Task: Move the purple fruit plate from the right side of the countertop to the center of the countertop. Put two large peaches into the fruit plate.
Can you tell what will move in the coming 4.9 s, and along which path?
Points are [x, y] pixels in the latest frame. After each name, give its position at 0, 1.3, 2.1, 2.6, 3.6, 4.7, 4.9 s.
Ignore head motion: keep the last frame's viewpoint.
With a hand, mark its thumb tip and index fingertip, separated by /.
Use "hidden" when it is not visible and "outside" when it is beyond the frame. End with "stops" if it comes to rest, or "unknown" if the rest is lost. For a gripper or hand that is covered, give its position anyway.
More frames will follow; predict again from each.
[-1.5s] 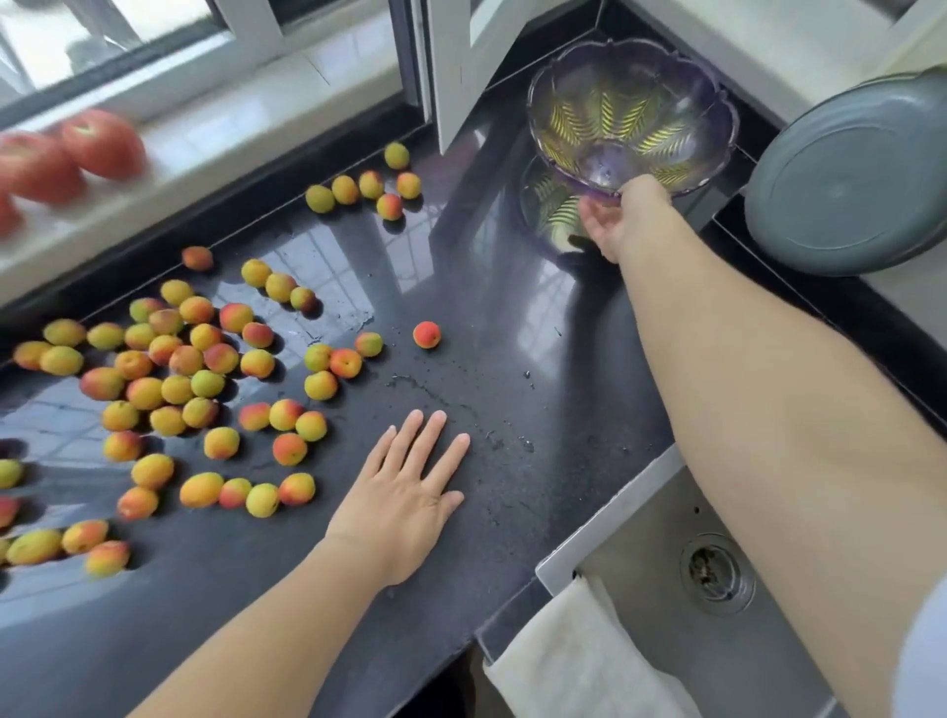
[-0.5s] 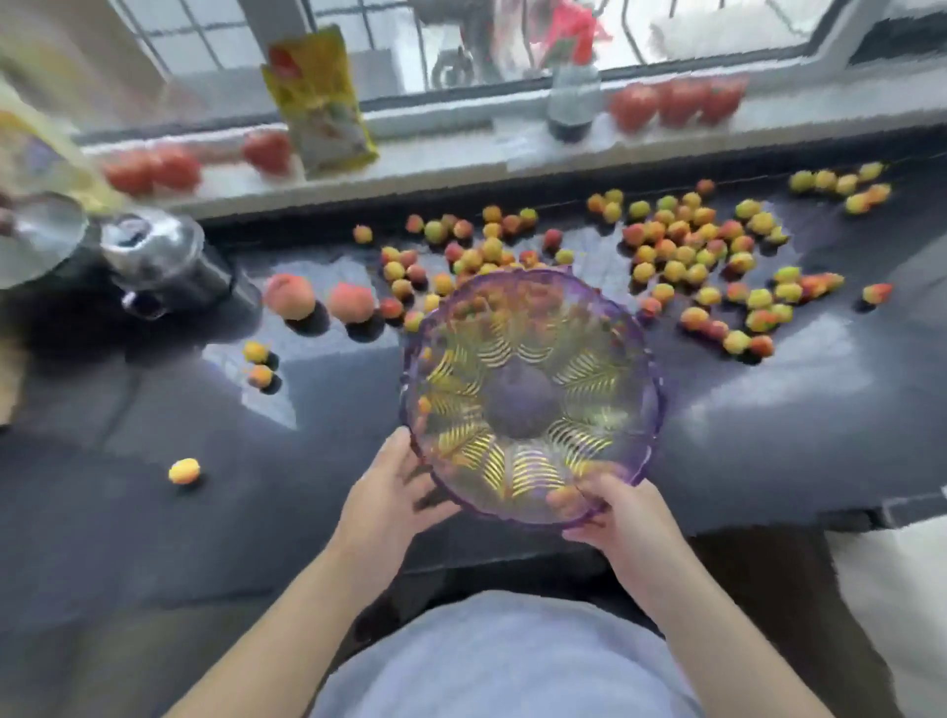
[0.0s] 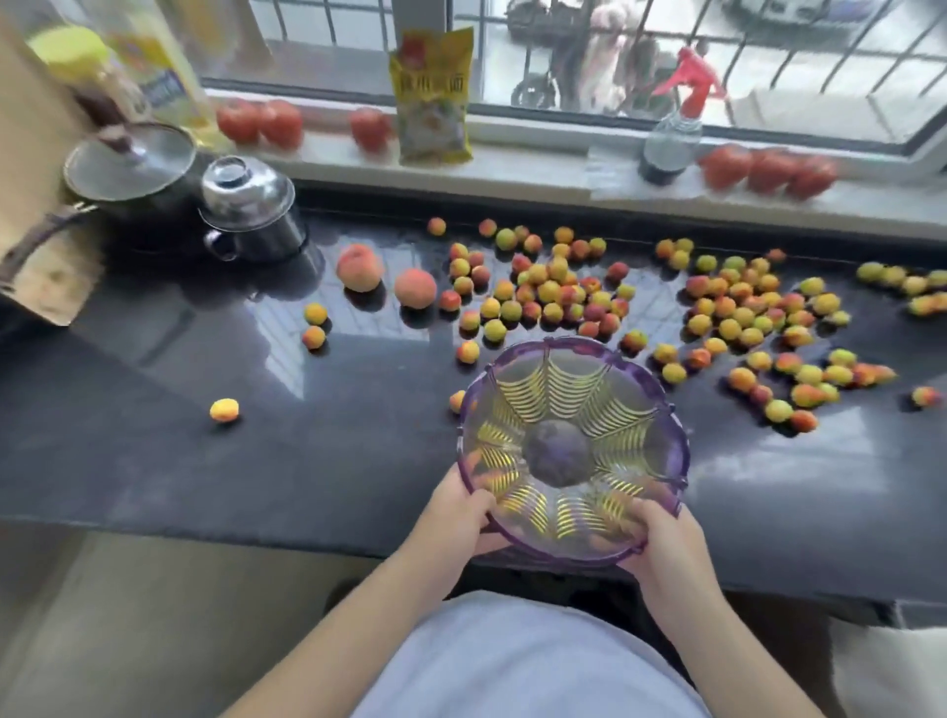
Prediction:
purple fruit plate: [573, 449] [587, 415] [586, 426] [580, 425] [573, 424] [570, 417] [571, 415]
large pink peach: [416, 289] [421, 280] [577, 413] [588, 412] [561, 377] stops
large pink-yellow peach: [360, 268] [360, 268] [360, 268] [360, 268] [361, 264] [607, 440] [598, 433]
left hand: [485, 506]/[501, 460] [444, 290]/[418, 273] [563, 434]/[594, 390] [596, 438]/[587, 391] [374, 299]/[360, 257] [599, 460]/[613, 424] [589, 454]/[603, 408]
right hand: [624, 513]/[623, 481] [604, 408]/[602, 381] [666, 463]/[658, 458] [664, 473]/[648, 467] [669, 433]/[657, 425] stops

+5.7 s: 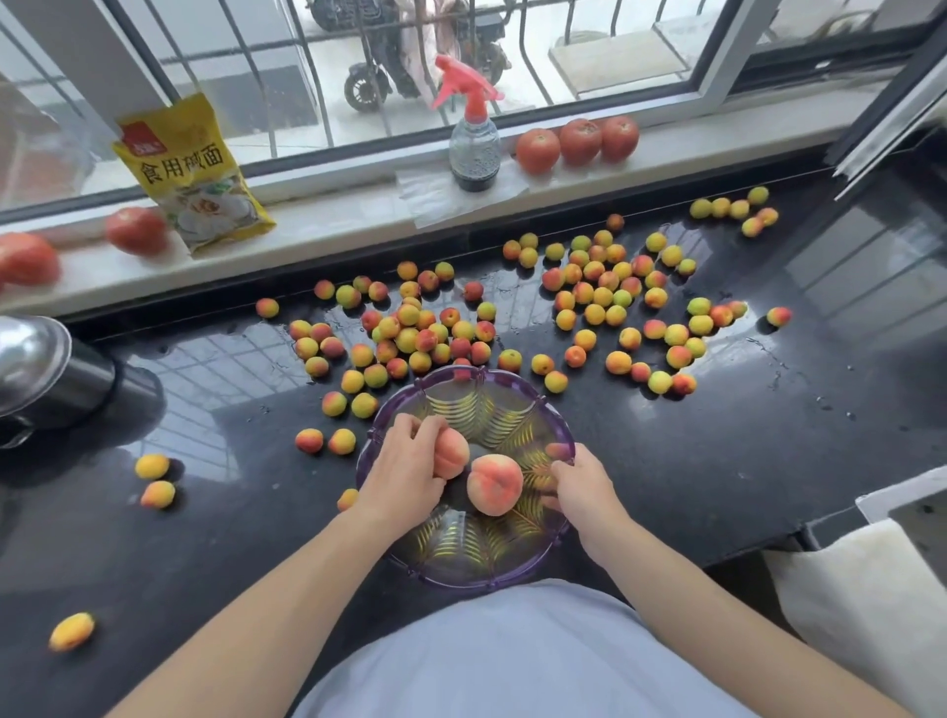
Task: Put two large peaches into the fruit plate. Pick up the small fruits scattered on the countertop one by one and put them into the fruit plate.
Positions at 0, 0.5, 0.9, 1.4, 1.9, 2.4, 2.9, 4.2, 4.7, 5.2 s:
purple fruit plate: [466, 478] [465, 478] [465, 478] [465, 477] [465, 477] [466, 477] [469, 475] [213, 618] [239, 608] [235, 610]
large pink peach: [447, 453] [447, 457] [431, 455] [448, 469] [455, 458] outside stops
large pink-yellow peach: [494, 484] [494, 484] [494, 484] [494, 484] [494, 484] [503, 460] outside stops
small yellow-orange apricot: [71, 631] [71, 631] [71, 631] [71, 631] [71, 631] [71, 631] [71, 631] [71, 631] [54, 640] [167, 693]
left hand: [434, 480]/[441, 425] [450, 479]/[446, 428] [450, 474]/[439, 426] [452, 483]/[450, 444] [461, 476]/[456, 411] [488, 485]/[518, 427] [327, 567]/[330, 543] outside/[64, 709] [78, 635]/[70, 622] [196, 663]/[208, 625]
right hand: [563, 460]/[547, 452] [564, 460]/[547, 452] [563, 463]/[547, 454] [561, 464]/[549, 451] [562, 465]/[547, 455] [556, 463]/[547, 453] [558, 466]/[545, 453] [310, 552]/[286, 559] [327, 547]/[313, 542] [325, 549]/[314, 544]

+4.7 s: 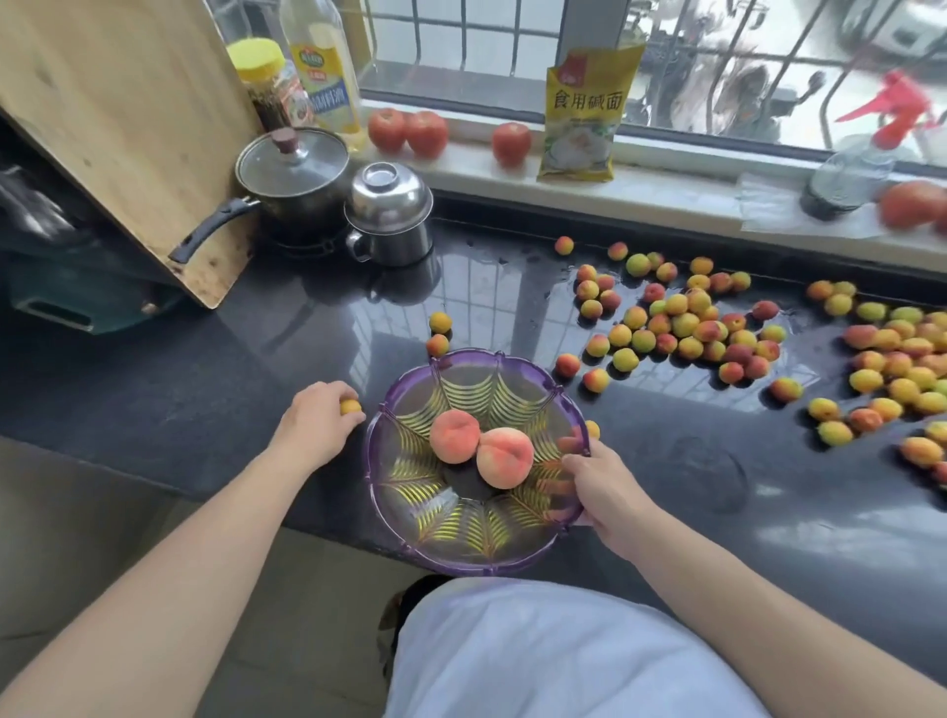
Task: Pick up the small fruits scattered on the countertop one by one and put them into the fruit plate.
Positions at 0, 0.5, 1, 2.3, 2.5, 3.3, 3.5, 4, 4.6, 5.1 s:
purple fruit plate: [478, 462] [476, 461] [476, 462] [397, 507] [399, 508] [418, 485] [419, 485] [417, 485] [423, 484] [429, 476]
small yellow-orange apricot: [349, 406] [451, 483] [473, 472] [401, 495] stops
small yellow-red apricot: [436, 345] [436, 345] [436, 345] [436, 345] [435, 359] [426, 427] [420, 433] [432, 431] stops
small yellow apricot with red side: [440, 323] [440, 323] [440, 323] [440, 323] [440, 323] [440, 323] [440, 323] [440, 323] [434, 331] [511, 344]
left hand: [357, 413]/[350, 402] [453, 479]/[462, 458] [475, 476]/[449, 451] [333, 585]/[318, 546] [334, 586]/[322, 547] [352, 561]/[344, 515] [350, 560]/[344, 516] [351, 559]/[344, 515] [354, 557]/[346, 519] [369, 550]/[360, 508]
right hand: [572, 455]/[557, 445] [569, 456]/[556, 447] [573, 457]/[558, 450] [453, 345]/[439, 337] [461, 349]/[443, 343] [430, 431]/[428, 432] [423, 435]/[427, 432] [438, 381]/[431, 388] [433, 340]/[426, 328] [503, 350]/[492, 331]

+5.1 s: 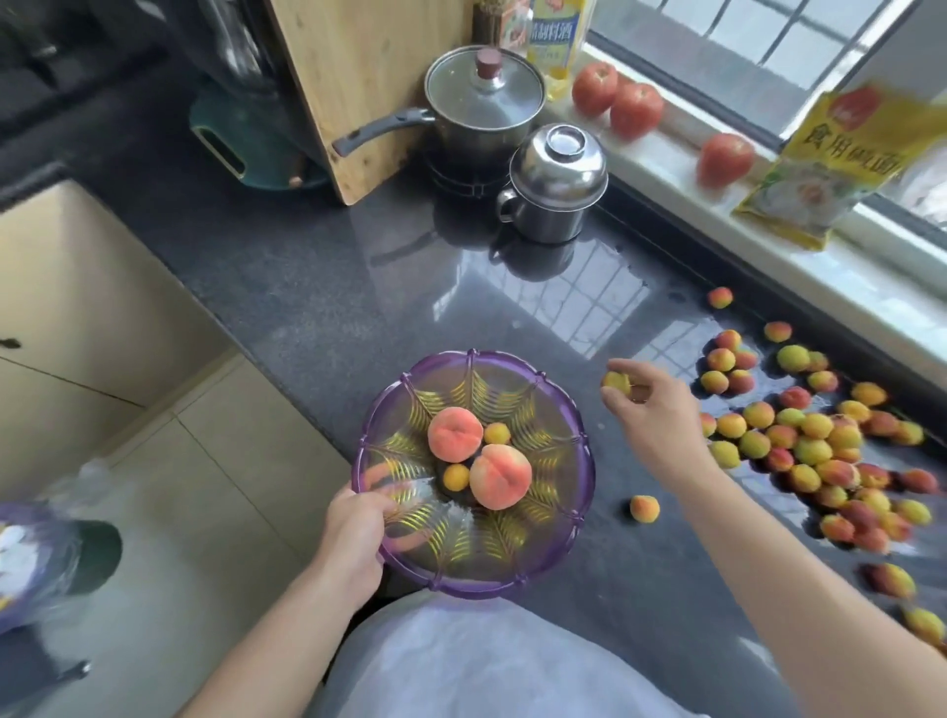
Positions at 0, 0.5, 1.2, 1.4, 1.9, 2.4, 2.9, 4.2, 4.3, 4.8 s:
purple fruit plate: [473, 472] [484, 470] [484, 472] [483, 472] [489, 474] [516, 475] stops
small yellow apricot with red side: [616, 385] [566, 434] [491, 506] stops
small pale yellow apricot: [644, 508] [644, 508] [644, 508] [644, 508] [645, 508] [534, 524] [505, 517] [519, 517] stops
small golden apricot with blush: [681, 461] [681, 461] [681, 461] [681, 461] [681, 461] [681, 461] [681, 461] [685, 464] [687, 443] [542, 499]
left hand: [391, 511]/[400, 470] [411, 516]/[423, 489] [403, 507]/[412, 476] [395, 500]/[411, 470] [405, 523]/[420, 484] [442, 516]/[454, 512] [427, 513]/[440, 471] [424, 519]/[446, 469] [425, 519]/[447, 471] [433, 530]/[453, 481]
right hand: [606, 390]/[604, 364] [412, 511]/[421, 505] [489, 466]/[484, 437] [683, 502]/[673, 475] [638, 517]/[646, 494] [532, 530]/[527, 510] [503, 503]/[521, 499] [675, 466]/[684, 453] [673, 446]/[675, 419] [551, 504]/[556, 489]

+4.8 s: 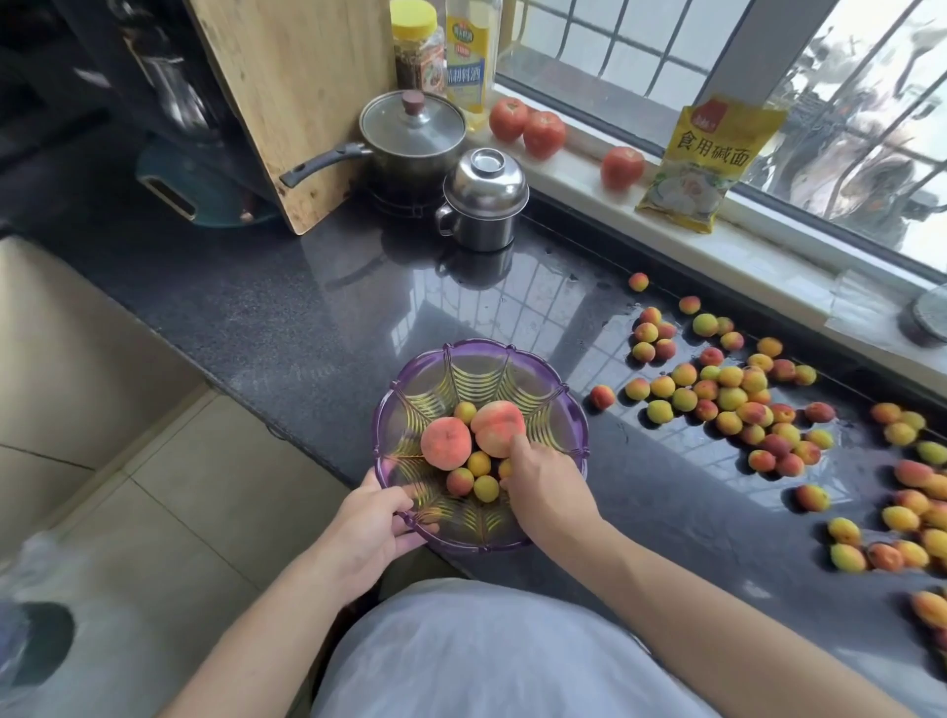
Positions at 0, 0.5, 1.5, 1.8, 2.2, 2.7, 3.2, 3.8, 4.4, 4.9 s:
purple fruit plate: [481, 446] [481, 446] [490, 439] [500, 424] [499, 437] [503, 439] [503, 442] [501, 445] [497, 447] [518, 447]
small red-orange apricot: [601, 397] [601, 397] [603, 386] [610, 317] [490, 366] [472, 374] [474, 374] [474, 389] stops
small yellow-red apricot: [638, 281] [638, 281] [638, 281] [638, 281] [638, 281] [638, 281] [638, 281] [638, 281] [623, 281] [489, 377]
left hand: [408, 506]/[422, 459] [412, 506]/[422, 460] [433, 350]/[446, 329] [445, 357]/[469, 318] [429, 365]/[459, 330] [428, 365]/[457, 332] [431, 367]/[461, 333] [476, 340]/[518, 320] [470, 360]/[514, 341] [442, 350]/[473, 338]
right hand: [514, 469]/[516, 455] [528, 471]/[520, 469] [591, 389]/[595, 377] [581, 327]/[583, 316] [482, 375]/[454, 377] [477, 387]/[474, 388] [460, 387]/[455, 384] [637, 290]/[642, 269] [620, 281]/[620, 267] [481, 382]/[487, 367]

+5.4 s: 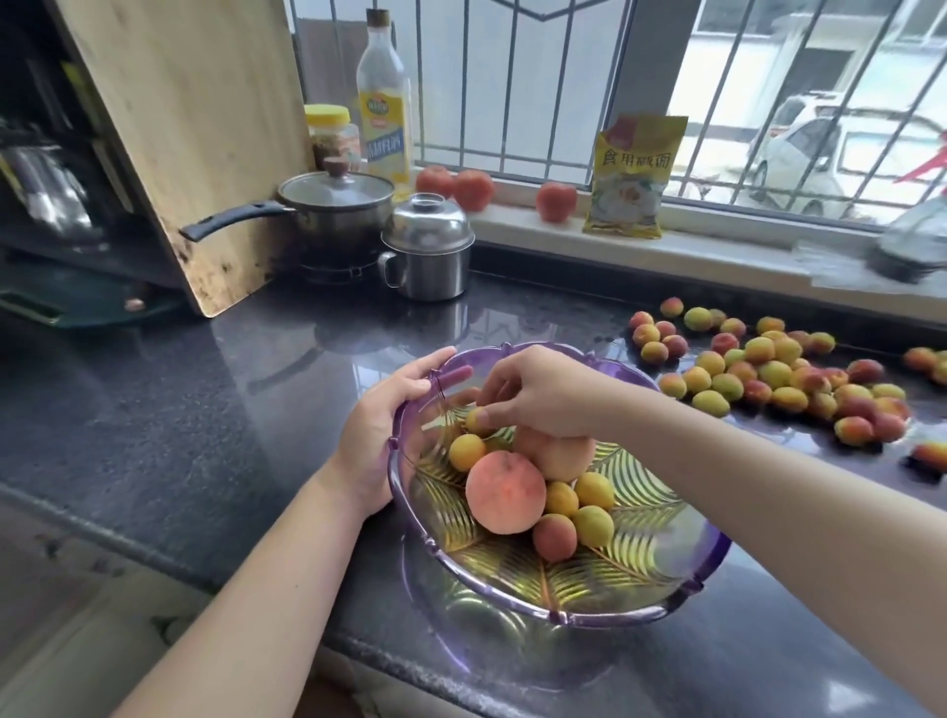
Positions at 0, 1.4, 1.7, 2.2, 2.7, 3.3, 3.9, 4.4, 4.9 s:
small yellow-green apricot: [710, 404] [713, 391] [605, 319] [502, 407] [504, 422] stops
small yellow apricot with blush: [670, 386] [670, 386] [670, 386] [670, 386] [670, 386] [670, 386] [670, 362] [535, 379] [527, 404]
left hand: [421, 383]/[448, 362] [425, 393]/[453, 362] [425, 395]/[452, 362] stops
right hand: [472, 416]/[479, 404] [696, 391]/[713, 386] [603, 315]/[589, 300] [491, 401]/[504, 399] [486, 403]/[507, 401] [719, 343]/[700, 340] [660, 371]/[669, 350] [523, 366]/[533, 363] [508, 382]/[528, 378]

